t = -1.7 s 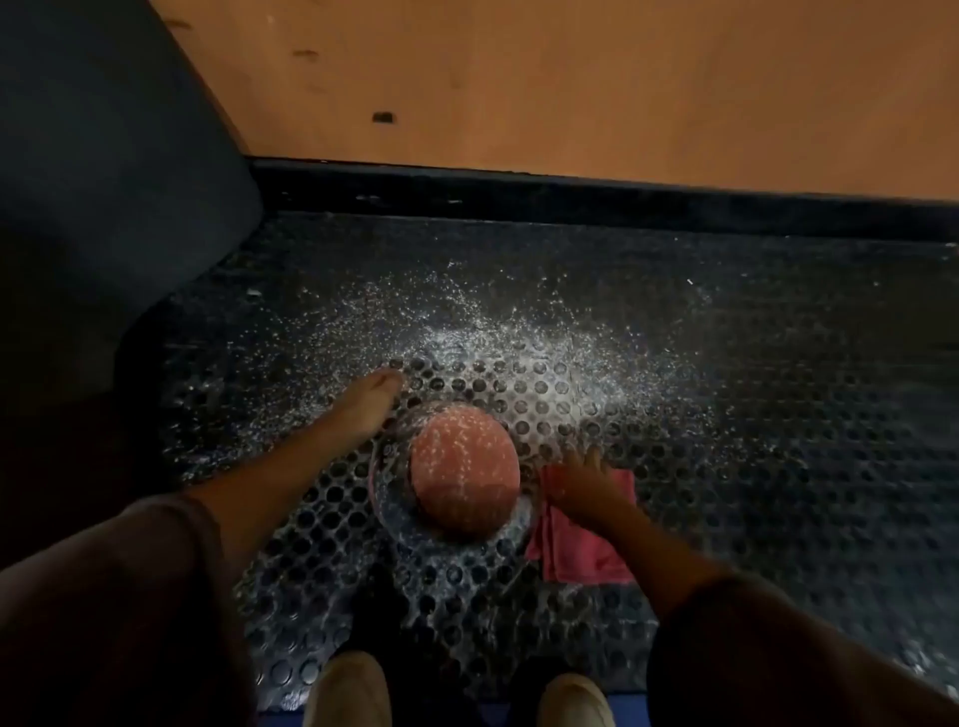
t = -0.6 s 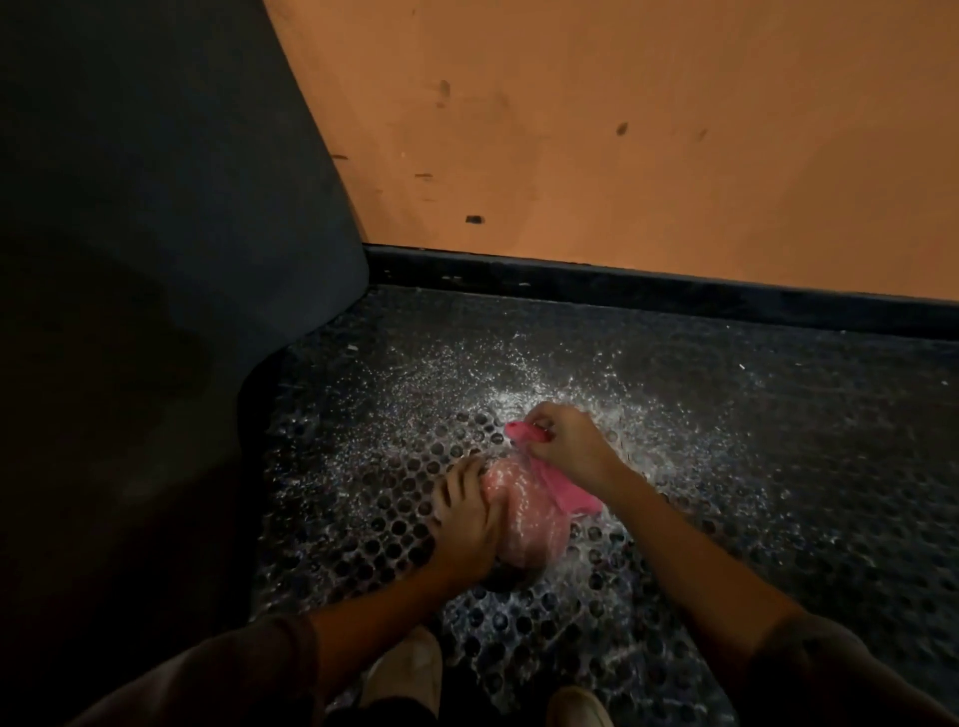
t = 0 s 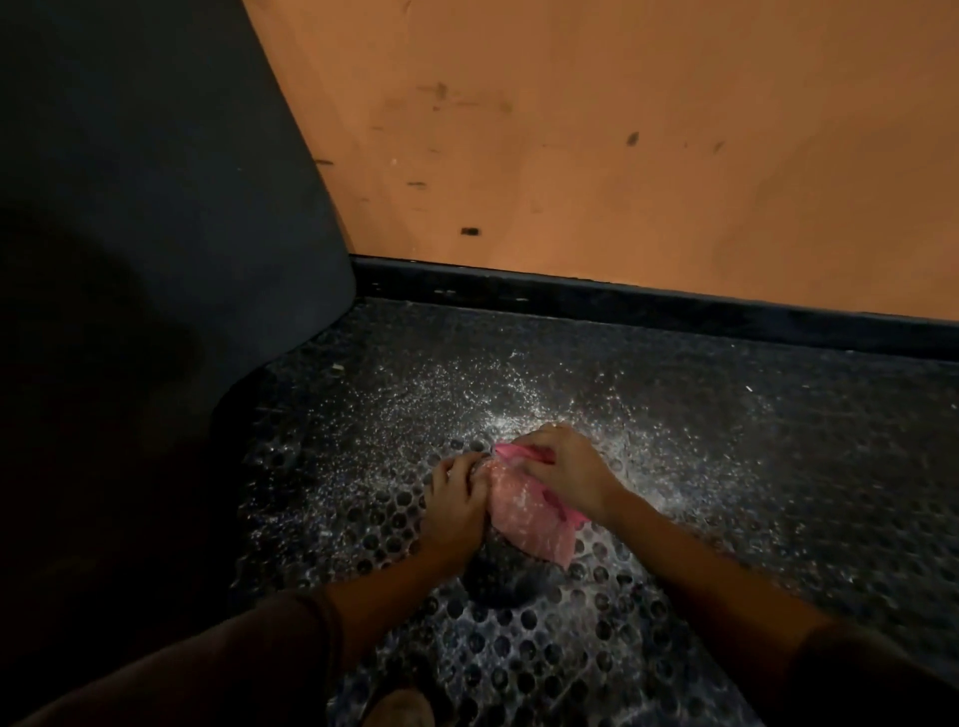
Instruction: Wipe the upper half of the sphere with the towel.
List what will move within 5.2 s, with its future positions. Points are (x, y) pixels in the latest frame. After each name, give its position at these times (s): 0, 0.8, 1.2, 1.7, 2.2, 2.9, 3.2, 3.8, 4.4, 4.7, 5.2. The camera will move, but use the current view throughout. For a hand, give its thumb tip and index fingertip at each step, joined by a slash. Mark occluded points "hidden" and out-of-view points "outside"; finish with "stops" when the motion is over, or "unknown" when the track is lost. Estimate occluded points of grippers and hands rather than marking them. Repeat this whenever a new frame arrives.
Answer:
pink towel: (548, 483) (540, 465) (533, 459) (540, 462) (542, 454) (524, 457) (524, 450) (533, 455) (506, 469) (510, 471) (521, 460)
left hand: (484, 468)/(481, 459) (483, 457)/(492, 453) (489, 452)/(499, 457) (483, 460)/(480, 467) (482, 449)/(480, 460) (479, 441)/(482, 456) (475, 438)/(479, 451) (473, 440)/(477, 452) (470, 440)/(478, 448) (468, 440)/(478, 451) (477, 458)/(484, 441)
right hand: (509, 457)/(508, 453) (523, 454)/(530, 467) (514, 451)/(524, 468) (517, 444)/(529, 466) (524, 444)/(526, 450) (505, 458)/(513, 457) (507, 444)/(517, 451) (512, 438)/(516, 450) (490, 470)/(485, 457) (496, 469)/(491, 460) (504, 454)/(503, 452)

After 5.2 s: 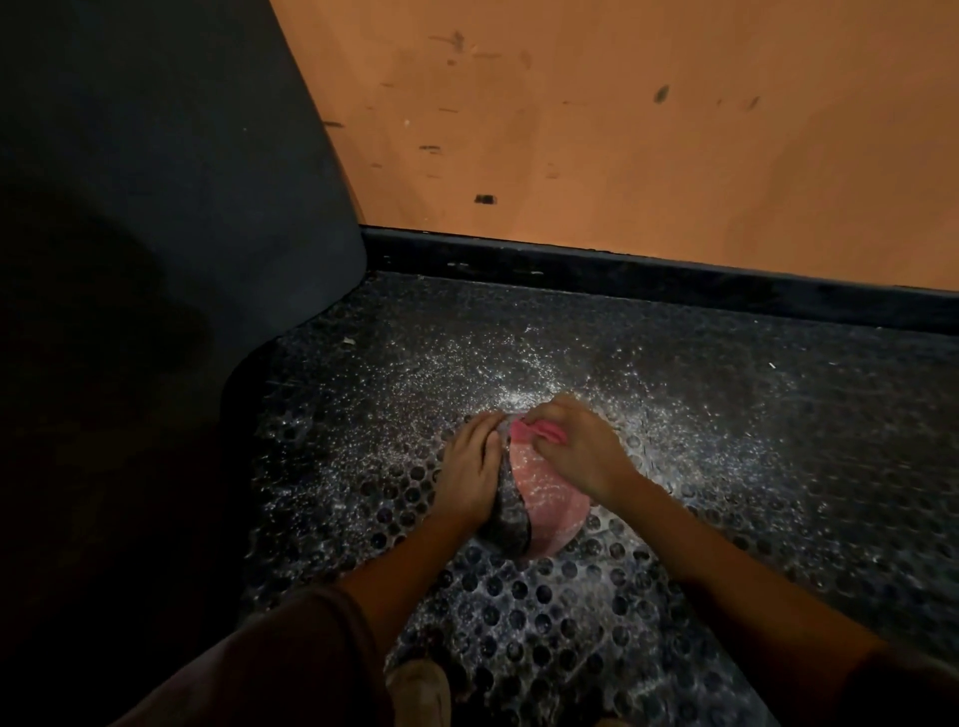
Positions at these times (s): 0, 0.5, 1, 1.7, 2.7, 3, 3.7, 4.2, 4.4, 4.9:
pink towel: (541, 433) (554, 437) (540, 426) (559, 451) (555, 464) (549, 463) (564, 461) (555, 455) (543, 455) (541, 458)
left hand: (495, 430)/(501, 414) (493, 416)/(503, 408) (488, 401)/(495, 396) (497, 399)/(501, 395) (483, 398)/(491, 392) (481, 397)/(485, 389) (500, 410)/(495, 400) (485, 408)/(496, 405) (490, 406)/(502, 405) (480, 408)/(495, 404)
right hand: (523, 427)/(522, 425) (536, 431)/(529, 425) (518, 422)/(514, 413) (528, 411)/(523, 404) (518, 420)/(511, 415) (519, 410)/(515, 405) (532, 397)/(529, 398) (528, 409)/(513, 405) (508, 424)/(502, 420) (512, 425)/(504, 422)

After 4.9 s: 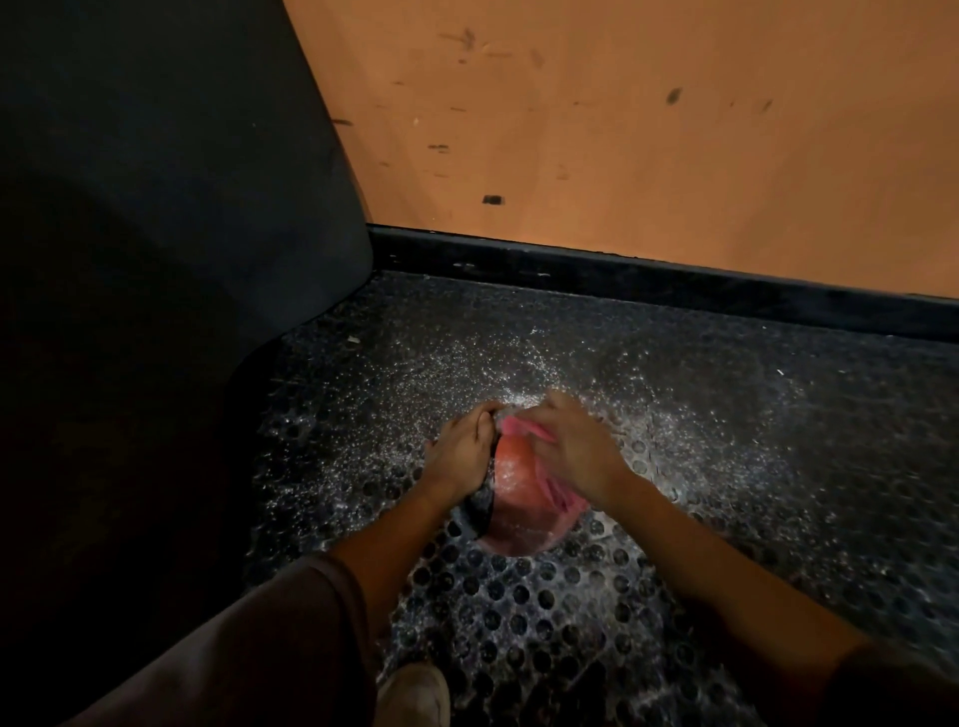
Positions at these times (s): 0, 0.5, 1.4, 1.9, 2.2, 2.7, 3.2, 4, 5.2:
orange and black ball: (518, 481) (514, 482) (510, 465) (512, 459) (516, 462) (520, 457) (514, 452) stops
left hand: (485, 410)/(500, 405) (494, 421)/(507, 413) (493, 410)/(502, 392) (482, 398)/(495, 390) (495, 397)/(509, 393) (501, 390)/(510, 385) (478, 391)/(490, 386) (483, 391)/(492, 387) (477, 400)/(483, 395)
right hand: (516, 427)/(508, 425) (527, 416)/(524, 420) (544, 397)/(540, 395) (532, 395)/(529, 402) (517, 417)/(515, 404) (542, 401)/(544, 409) (523, 402)/(523, 408) (515, 405)/(513, 396) (506, 417)/(504, 419)

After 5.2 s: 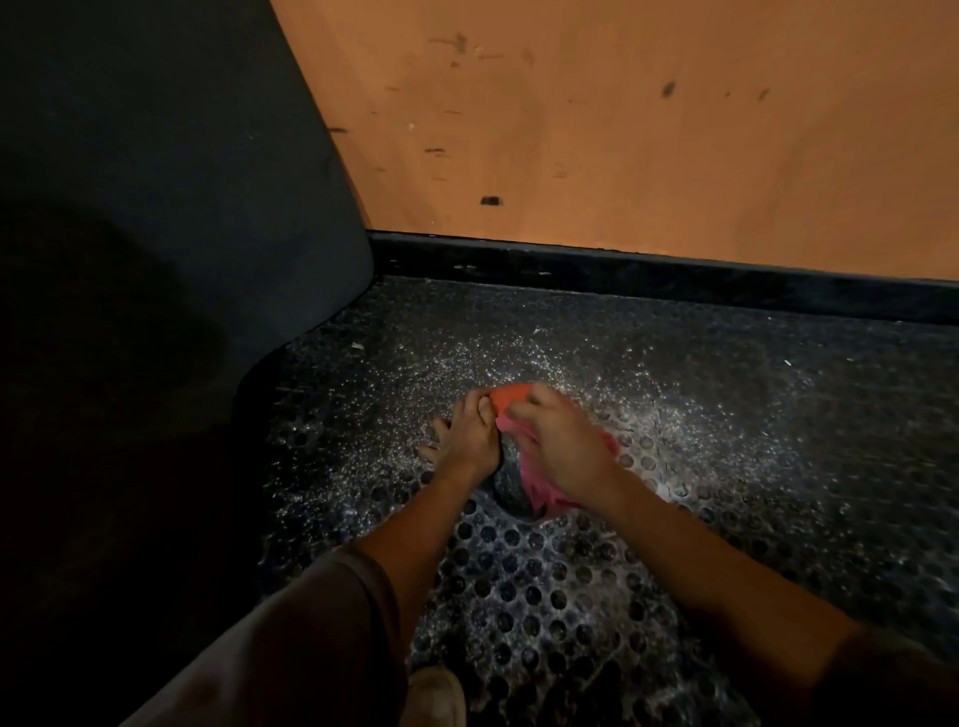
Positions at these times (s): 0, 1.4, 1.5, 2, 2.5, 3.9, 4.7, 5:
orange and black ball: (520, 451) (523, 465) (517, 463) (517, 473) (509, 480) (525, 460) (508, 455) (501, 450)
pink towel: (541, 468) (555, 472) (564, 473) (563, 465) (561, 469) (575, 463) (551, 468) (535, 461)
left hand: (482, 401)/(488, 396) (508, 408)/(511, 394) (501, 407)/(507, 393) (497, 418)/(490, 417) (503, 430)/(488, 413) (511, 399)/(513, 391) (477, 393)/(485, 388) (459, 392)/(467, 391)
right hand: (511, 417)/(510, 420) (540, 405)/(541, 418) (547, 406)/(547, 417) (527, 404)/(525, 410) (513, 409)/(510, 410) (559, 388)/(564, 391) (544, 414)/(542, 415) (523, 412)/(517, 412)

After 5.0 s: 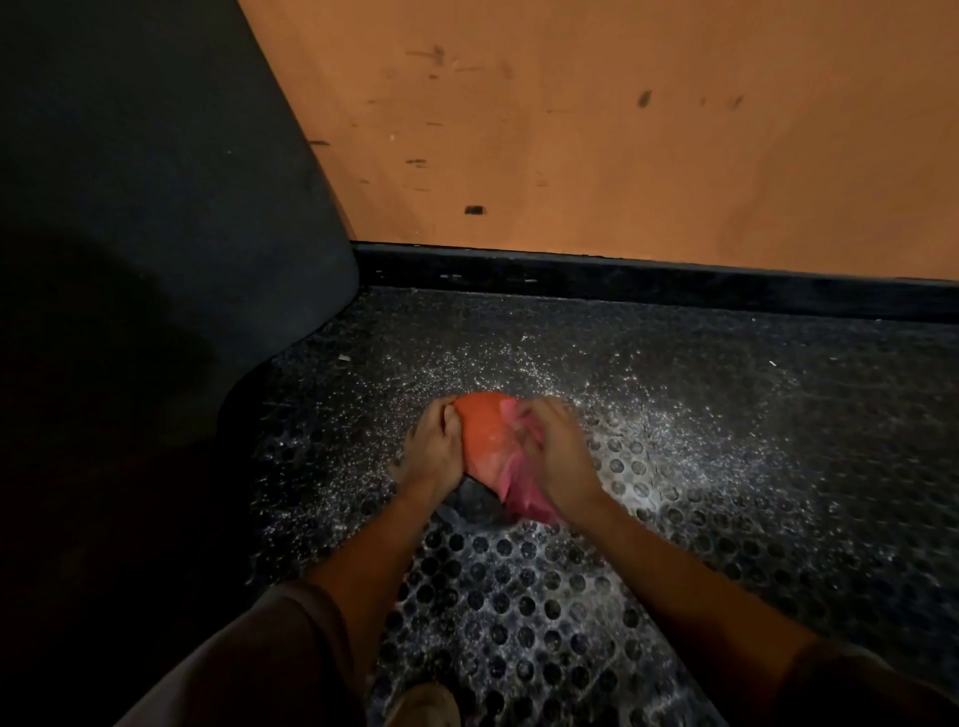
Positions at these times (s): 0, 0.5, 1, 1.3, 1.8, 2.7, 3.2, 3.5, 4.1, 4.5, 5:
orange and black ball: (489, 460) (511, 466) (508, 469) (506, 474) (524, 490) (529, 483) (506, 467) (510, 466) (506, 462) stops
pink towel: (523, 471) (550, 448) (554, 458) (551, 461) (591, 478) (599, 478) (576, 484) (564, 464) (568, 464) (550, 456) (560, 462)
left hand: (445, 403)/(454, 401) (499, 408)/(499, 397) (489, 416)/(487, 407) (490, 424)/(468, 419) (550, 468)/(503, 431) (546, 443)/(501, 422) (477, 415)/(478, 385) (497, 416)/(499, 400) (488, 409)/(489, 398) (488, 405)/(489, 396) (481, 397)/(481, 393)
right hand: (509, 421)/(504, 421) (529, 397)/(525, 403) (529, 397)/(523, 400) (519, 399)/(515, 401) (547, 420)/(552, 429) (556, 416)/(558, 425) (557, 417)/(551, 426) (537, 412)/(536, 416) (541, 401)/(538, 410) (531, 417)/(527, 422) (532, 406)/(532, 416)

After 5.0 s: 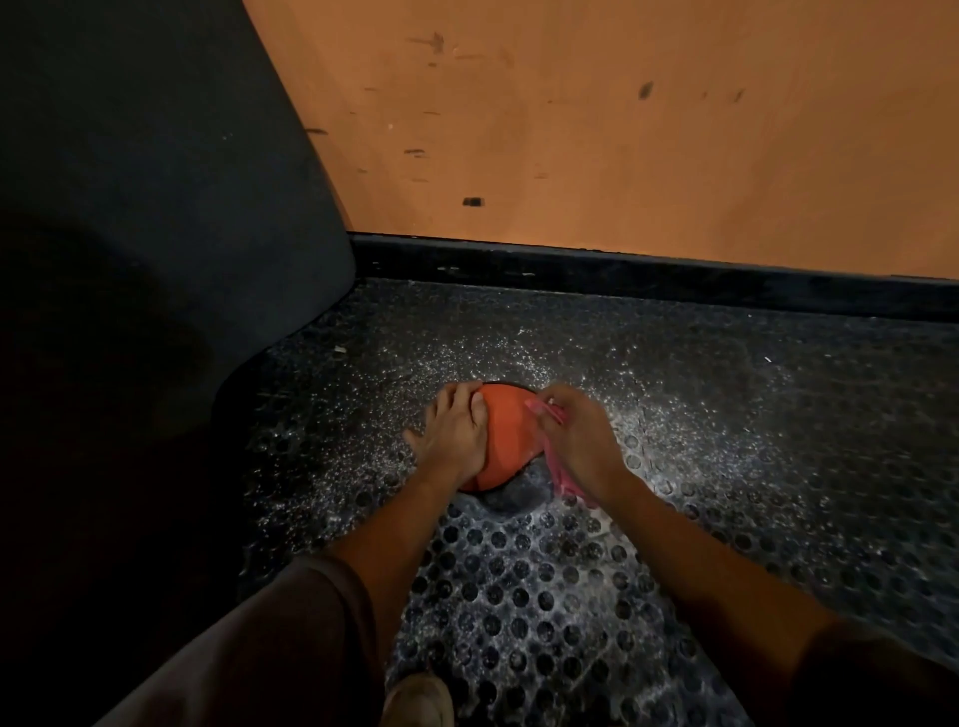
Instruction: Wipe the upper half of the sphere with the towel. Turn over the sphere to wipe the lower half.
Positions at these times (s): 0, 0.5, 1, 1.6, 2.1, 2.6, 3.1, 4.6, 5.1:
pink towel: (556, 456) (534, 450) (538, 453) (543, 425) (517, 420) (541, 439) (528, 418) (505, 414) (524, 422)
left hand: (478, 390)/(478, 386) (472, 390)/(471, 387) (475, 391)/(473, 386) (473, 392)/(474, 387) (473, 394)/(471, 389) (479, 397)/(474, 390) (507, 423)/(490, 392) (526, 455)/(479, 391) (515, 462)/(470, 399)
right hand: (529, 399)/(529, 410) (509, 402)/(504, 403) (522, 412)/(516, 419) (533, 400)/(540, 377) (504, 430)/(503, 405) (528, 401)/(532, 397) (512, 407)/(514, 391) (498, 426)/(494, 407) (513, 405)/(511, 398)

